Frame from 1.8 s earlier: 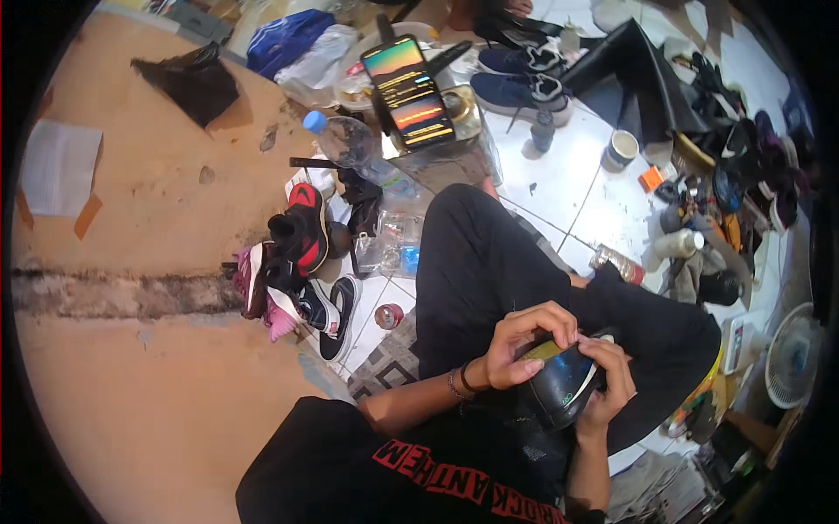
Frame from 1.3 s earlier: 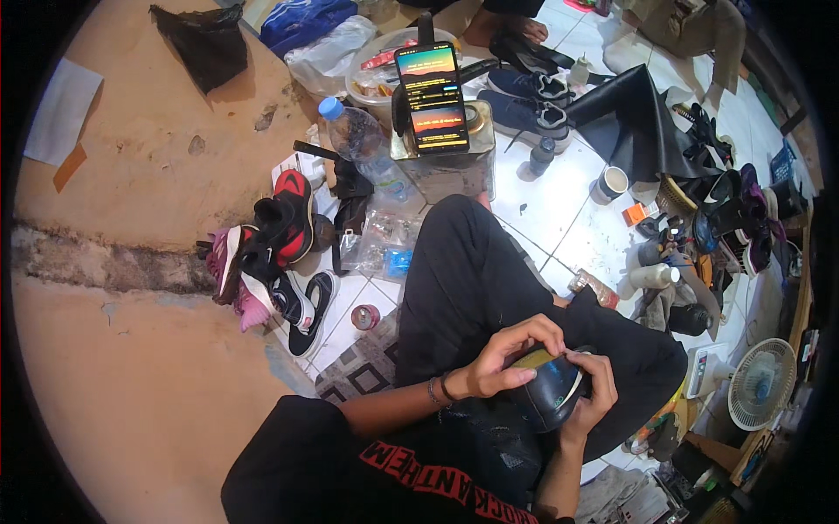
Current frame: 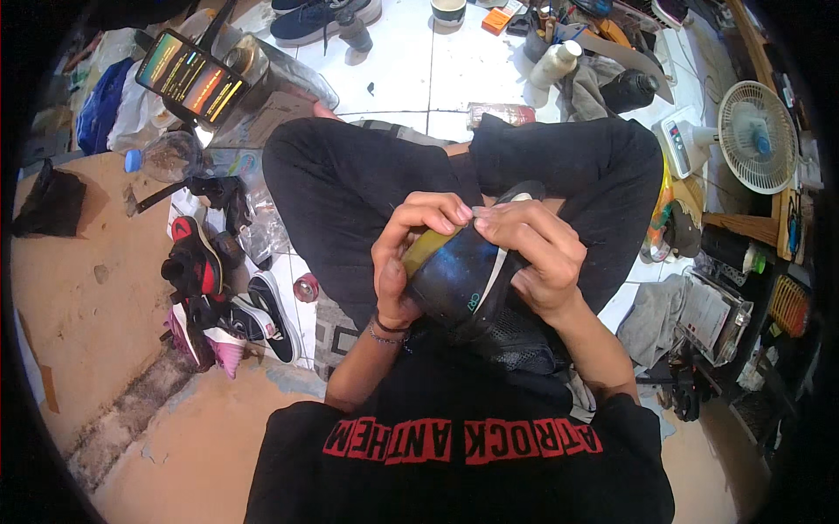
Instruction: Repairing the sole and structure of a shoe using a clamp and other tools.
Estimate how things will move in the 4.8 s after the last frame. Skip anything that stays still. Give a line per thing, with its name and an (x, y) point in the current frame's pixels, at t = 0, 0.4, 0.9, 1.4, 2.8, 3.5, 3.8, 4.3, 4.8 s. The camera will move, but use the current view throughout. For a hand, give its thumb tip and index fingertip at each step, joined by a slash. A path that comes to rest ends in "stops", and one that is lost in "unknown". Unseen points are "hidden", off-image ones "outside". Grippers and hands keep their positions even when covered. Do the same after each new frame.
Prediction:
dark soccer shoe with white swoosh and olive sole: (465, 269) (436, 241) (405, 197) (420, 329) outside (468, 198) (456, 192) (466, 182) (466, 183)
dark soccer shoe with blue toe: outside outside outside outside outside outside outside (608, 6) (635, 4)
left hand: (395, 272)/(449, 227) (364, 219)/(417, 199) (352, 179)/(393, 161) (321, 390)/(358, 289) outside (383, 141)/(436, 127) (374, 134)/(411, 127) (389, 128)/(427, 123) (391, 132)/(431, 126)
right hand: (494, 250)/(486, 226) (470, 216)/(463, 197) (435, 180)/(425, 156) (447, 316)/(445, 300) (485, 485)/outside (491, 174)/(496, 147) outside outside outside

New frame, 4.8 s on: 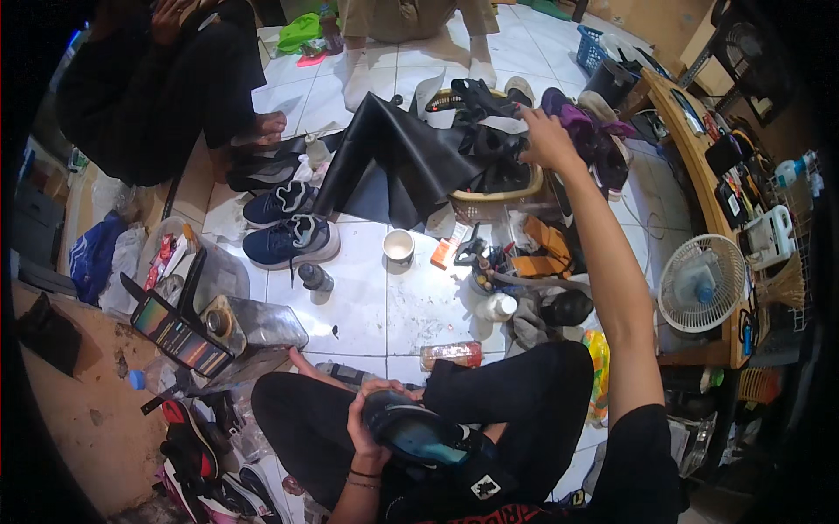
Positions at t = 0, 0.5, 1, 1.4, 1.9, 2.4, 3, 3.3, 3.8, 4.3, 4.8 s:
black leather sheet with gray backing: (396, 168) (417, 159) (369, 161) stops
black spring clamp with blue tips: hidden hidden hidden hidden hidden hidden (543, 128) (500, 181) (544, 171) (558, 414) (544, 404)
left hand: (356, 393)/(388, 386) (391, 390)/(415, 380) (388, 393)/(412, 381) (368, 403)/(398, 395) (364, 401)/(393, 391) (362, 403)/(393, 393) (361, 399)/(392, 389) (363, 397)/(395, 387) (367, 394)/(397, 381) (366, 403)/(407, 389) (362, 407)/(401, 391)
right hand: (526, 159)/(523, 116) (538, 117)/(539, 104) (435, 81)/(416, 46) (496, 170)/(516, 160) (503, 165)/(522, 161) (528, 133)/(542, 125) (528, 117)/(539, 109) (493, 202)/(495, 190) (546, 174)/(554, 172) (566, 431)/(582, 425) (525, 413)/(547, 384)

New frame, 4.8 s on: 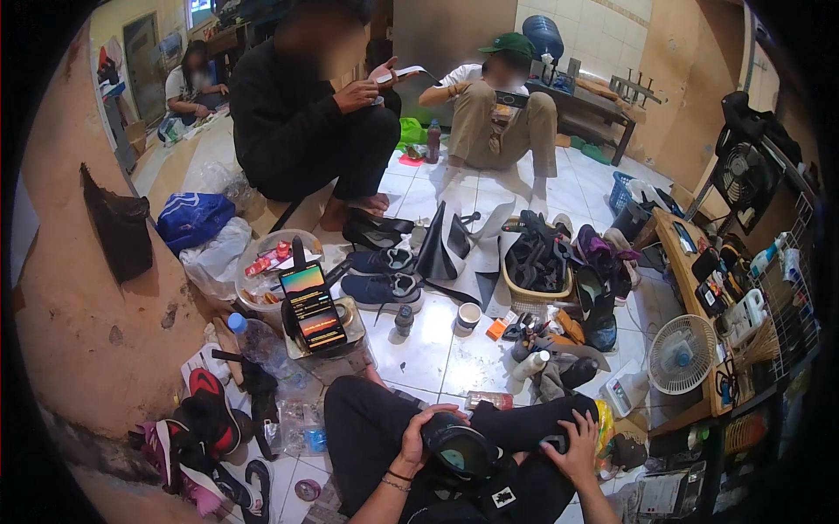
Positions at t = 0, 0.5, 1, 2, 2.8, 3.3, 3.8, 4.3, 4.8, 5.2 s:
black spring clamp with blue tips: (557, 443) (562, 436) (561, 437) (569, 451) (618, 434) (604, 456) (587, 480) (605, 438) (578, 472) (602, 420)
left hand: (428, 411)/(457, 408) (427, 410)/(457, 408) (428, 411)/(457, 408) (427, 411)/(456, 409) (437, 410)/(462, 407) (437, 414)/(461, 412) (433, 417)/(458, 411) (435, 419)/(460, 412) (440, 417)/(464, 413) (444, 439)/(459, 427)
right hand: (542, 449)/(561, 427) (550, 436)/(562, 429) (554, 434)/(563, 431) (562, 454)/(572, 448) (602, 439)/(611, 437) (572, 485)/(598, 478) (576, 477)/(602, 466) (595, 435)/(614, 429) (565, 477)/(591, 462) (595, 422)/(612, 414)

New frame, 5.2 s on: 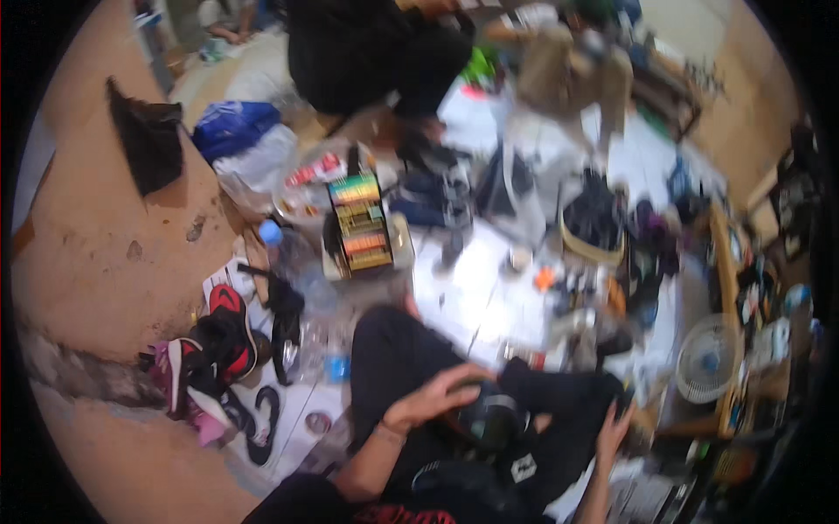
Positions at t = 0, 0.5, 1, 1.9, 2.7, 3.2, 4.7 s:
dark soccer shoe with white swoosh and olive sole: (490, 417) (494, 431) (515, 437) (520, 440) (488, 416) (484, 418) (464, 426)
black spring clamp with blue tips: (621, 403) (556, 478) (512, 476) (530, 466) hidden hidden hidden
left hand: (479, 391)/(494, 380) (450, 414)/(477, 399) (481, 443)/(499, 418) (501, 451)/(514, 420) (445, 382)/(470, 385) (446, 382)/(469, 383) (427, 383)/(450, 395)
right hand: (615, 404)/(632, 399) (539, 492)/(538, 467) (498, 490)/(501, 482) (518, 481)/(526, 471) (636, 443)/(665, 408) (716, 434)/(734, 396) (615, 310)/(616, 299)

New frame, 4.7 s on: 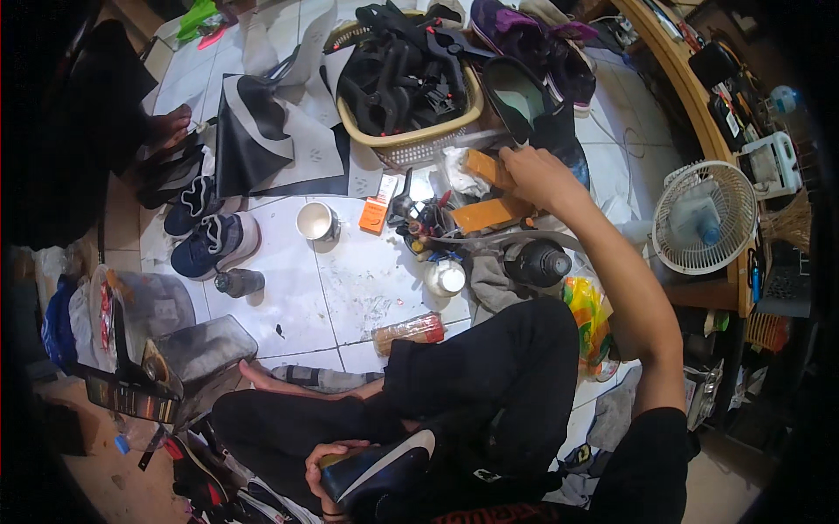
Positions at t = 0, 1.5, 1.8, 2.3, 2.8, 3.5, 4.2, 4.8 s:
dark soccer shoe with white swoosh and olive sole: (378, 477) (385, 489) (386, 490) (398, 502) outside outside outside outside
black spring clamp with blue tips: hidden hidden hidden hidden hidden (467, 488) outside outside
orange rectangular pad: (486, 168) (360, 468) (356, 472) (376, 488) outside outside outside outside
left hand: (306, 465)/(345, 448) (327, 475)/(356, 447) (326, 473)/(355, 445) (342, 506)/(376, 470) outside/(356, 519) outside outside outside
right hand: (516, 183)/(509, 165) (388, 473)/(374, 465) (381, 484)/(361, 474) (413, 484)/(387, 484) (423, 511)/(380, 517) (498, 424)/(477, 409) outside outside

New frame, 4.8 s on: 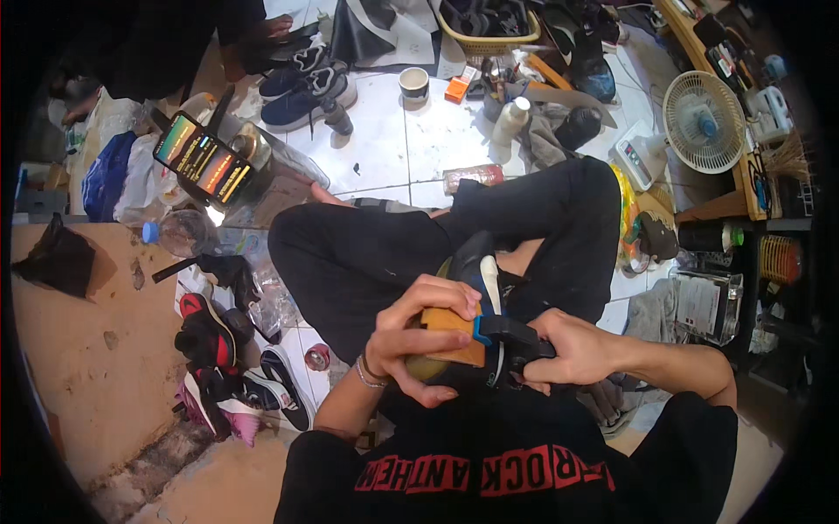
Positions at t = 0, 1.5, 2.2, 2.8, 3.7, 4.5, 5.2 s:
dark soccer shoe with white swoosh and olive sole: (469, 314) (408, 267) (431, 219) (422, 227) (414, 233) (483, 329) (498, 326)
black spring clamp with blue tips: (511, 341) (553, 50) outside outside outside hidden hidden
orange rectangular pad: (452, 335) (377, 239) (381, 216) (378, 217) (386, 218) (454, 330) (482, 353)
black spring clamp with red tips: hidden hidden hidden (538, 31) outside (607, 233) (543, 377)
left hand: (456, 395)/(468, 342) (341, 278)/(372, 232) (330, 251)/(365, 203) (331, 254)/(368, 203) (337, 258)/(374, 211) (443, 399)/(453, 332) (468, 403)/(490, 362)
right hand: (526, 376)/(538, 380) (559, 79)/(573, 60) (517, 6)/outside (545, 48)/(546, 34) outside (624, 263)/(627, 215) (553, 420)/(549, 403)

